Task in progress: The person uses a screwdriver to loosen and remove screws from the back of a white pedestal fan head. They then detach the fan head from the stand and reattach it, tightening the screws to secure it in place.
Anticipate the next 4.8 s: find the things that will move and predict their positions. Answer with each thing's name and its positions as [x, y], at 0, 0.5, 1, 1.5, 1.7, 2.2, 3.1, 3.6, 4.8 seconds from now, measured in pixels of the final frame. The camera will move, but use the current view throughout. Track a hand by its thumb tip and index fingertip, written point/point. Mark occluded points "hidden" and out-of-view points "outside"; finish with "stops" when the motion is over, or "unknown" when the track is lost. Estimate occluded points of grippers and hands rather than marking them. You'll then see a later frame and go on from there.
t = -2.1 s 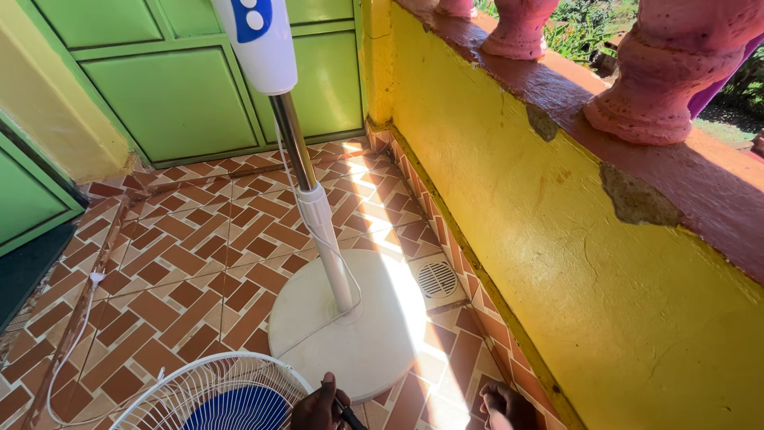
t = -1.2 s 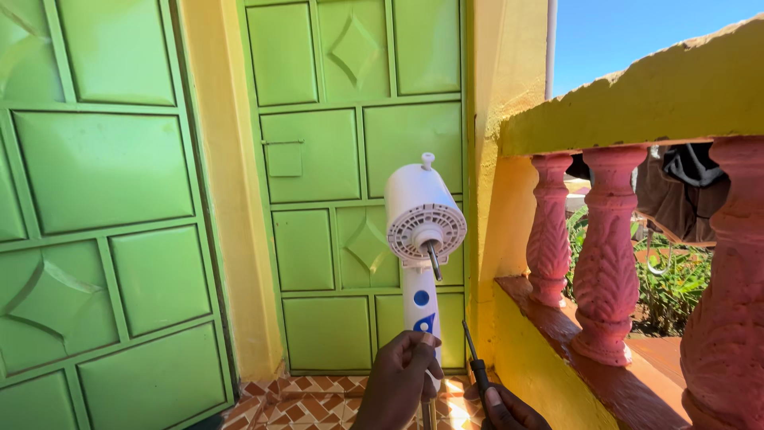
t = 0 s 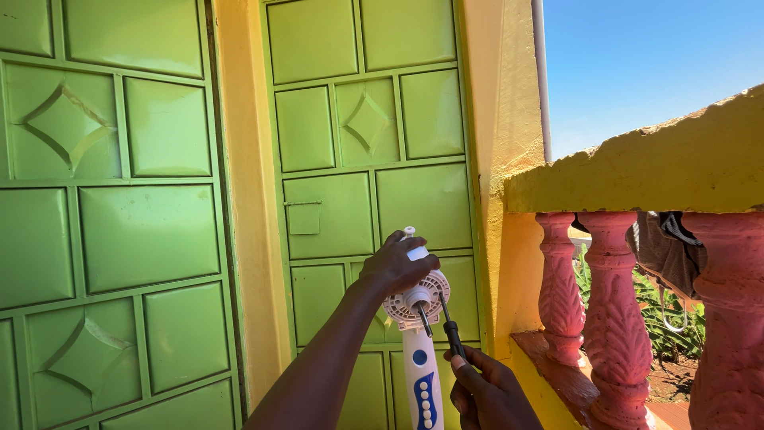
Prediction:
black-handled screwdriver: [452, 333] [448, 333] [452, 335] [446, 336] [447, 342] [456, 325] [467, 323] [458, 312] [457, 333]
left hand: [435, 267]/[420, 241] [436, 266]/[421, 241] [438, 271]/[424, 244] [436, 270]/[425, 245] [440, 271]/[428, 246] [443, 268]/[429, 246] [453, 304]/[431, 237] [447, 297]/[429, 239] [445, 300]/[429, 241]
right hand: [455, 355]/[448, 359] [454, 356]/[447, 360] [458, 354]/[448, 362] [453, 355]/[432, 363] [443, 372]/[437, 388] [461, 324]/[445, 350] [474, 319]/[455, 327] [459, 313]/[475, 303] [474, 343]/[448, 357]

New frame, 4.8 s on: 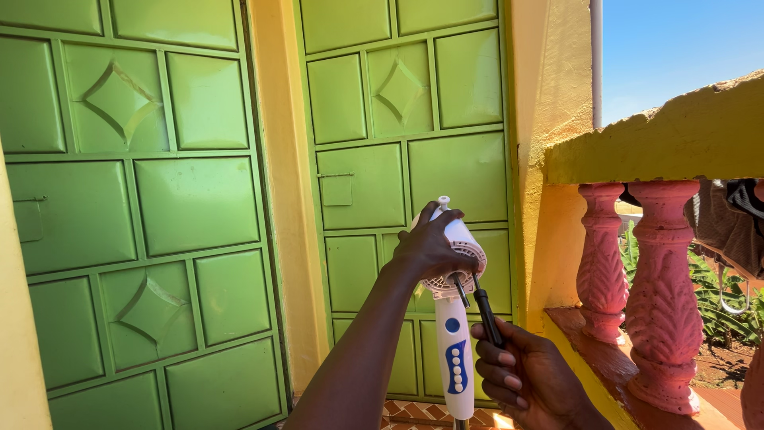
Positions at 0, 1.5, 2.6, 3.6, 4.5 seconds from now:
black-handled screwdriver: [485, 311] [483, 301] [468, 296] [478, 294] [476, 291]
left hand: [473, 278]/[459, 216] [470, 225]/[444, 197] [484, 298]/[482, 311] [482, 295]/[493, 318] [476, 294]/[493, 315]
right hand: [502, 322]/[474, 334] [493, 317]/[480, 338] [524, 400]/[533, 394] [490, 318]/[476, 346] [496, 311]/[478, 340]

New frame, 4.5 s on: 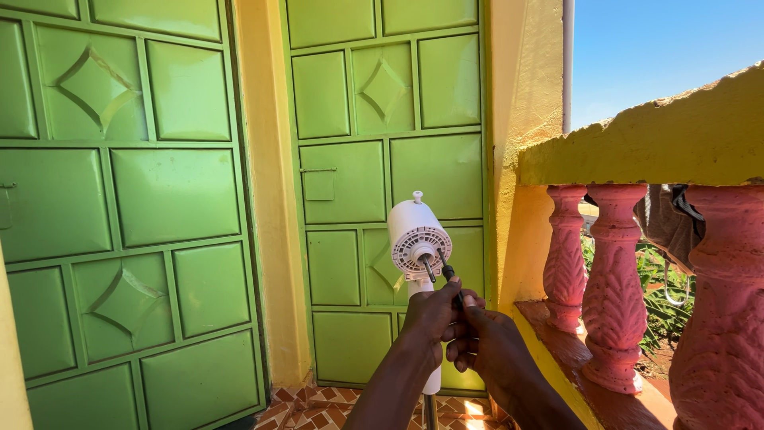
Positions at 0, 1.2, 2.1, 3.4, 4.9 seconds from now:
left hand: [451, 283]/[465, 301] [451, 288]/[459, 308] [444, 229]/[435, 213] [438, 259]/[440, 216] [436, 260]/[440, 216]
right hand: [469, 297]/[451, 323] [465, 299]/[448, 324] [453, 296]/[450, 309] [455, 277]/[445, 291] [449, 286]/[446, 296]

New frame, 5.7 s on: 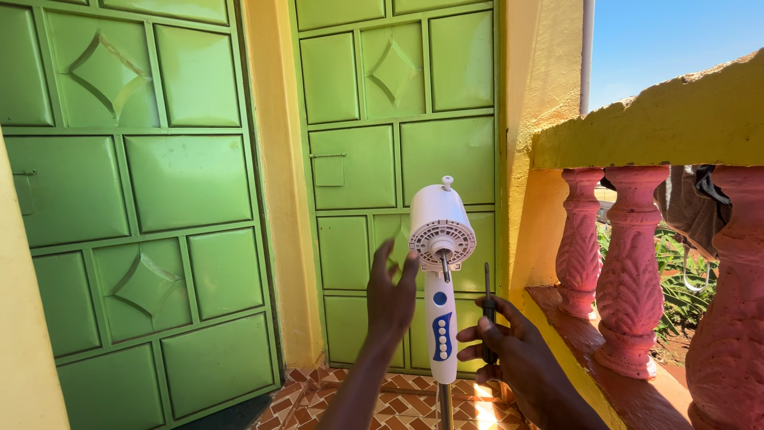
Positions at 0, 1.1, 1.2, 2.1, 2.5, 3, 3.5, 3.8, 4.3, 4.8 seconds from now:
black-handled screwdriver: [488, 311] [463, 282] [463, 283] [457, 287] [449, 291] [449, 292] [449, 290] stops
left hand: [416, 259]/[395, 248] [470, 282]/[481, 299] [469, 284]/[481, 300] [460, 288]/[471, 306] [452, 293]/[459, 309] [436, 294]/[460, 312] [441, 291]/[459, 313] [453, 288]/[449, 305] [446, 288]/[444, 300] [447, 288]/[454, 298]
right hand: [485, 320]/[482, 313] [457, 208]/[446, 192] [435, 208]/[425, 205] [436, 222]/[418, 212] [435, 224]/[416, 213] [438, 222]/[418, 211] [439, 221]/[420, 210] [441, 220]/[421, 210] [443, 223]/[424, 212] [446, 219]/[438, 201]

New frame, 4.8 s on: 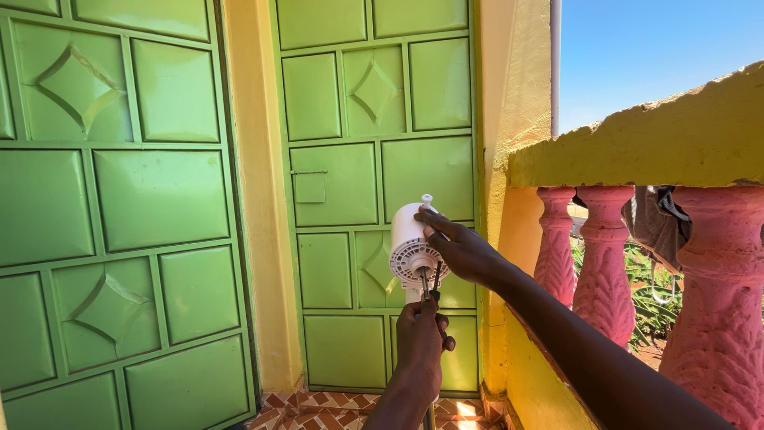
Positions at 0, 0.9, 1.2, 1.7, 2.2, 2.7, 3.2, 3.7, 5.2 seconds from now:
black-handled screwdriver: [434, 296] [436, 295] [447, 307] [456, 289] [460, 286] [470, 270] [465, 285] [446, 292] [445, 291]
left hand: [429, 298]/[436, 308] [415, 290]/[429, 298] [402, 292]/[423, 302] [397, 277]/[439, 268] [393, 277]/[439, 268] [388, 279]/[437, 272] [383, 275]/[437, 270] [398, 257]/[434, 262] [400, 259]/[450, 269]
right hand: [427, 231]/[419, 214] [435, 279]/[429, 300] [440, 285]/[434, 300] [456, 277]/[452, 295] [462, 285]/[456, 297] [468, 274]/[459, 272] [468, 286]/[462, 299] [446, 293]/[443, 300] [444, 295]/[441, 301]

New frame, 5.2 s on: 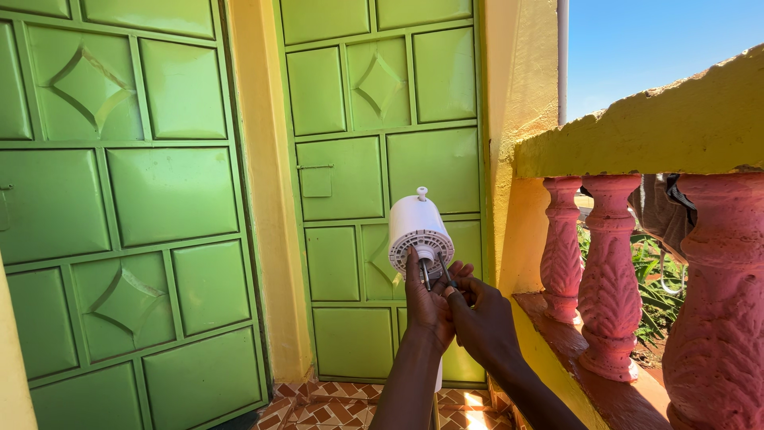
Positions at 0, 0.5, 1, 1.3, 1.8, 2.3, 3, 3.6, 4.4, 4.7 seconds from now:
black-handled screwdriver: [451, 284] [456, 284] [454, 281] [472, 283] [509, 314] [502, 360] outside outside outside outside
small metal screw: hidden hidden hidden hidden [453, 311] [444, 367] hidden hidden hidden hidden
left hand: [407, 253]/[457, 263] [408, 254]/[434, 259] [407, 254]/[443, 258] [405, 256]/[442, 258] [404, 279]/[449, 266] [428, 338]/[448, 336] outside outside outside outside
right hand: [450, 288]/[447, 294] [454, 283]/[450, 302] [457, 283]/[455, 296] [460, 296]/[465, 297] [488, 313]/[487, 317] [489, 356]/[482, 361] outside outside outside outside

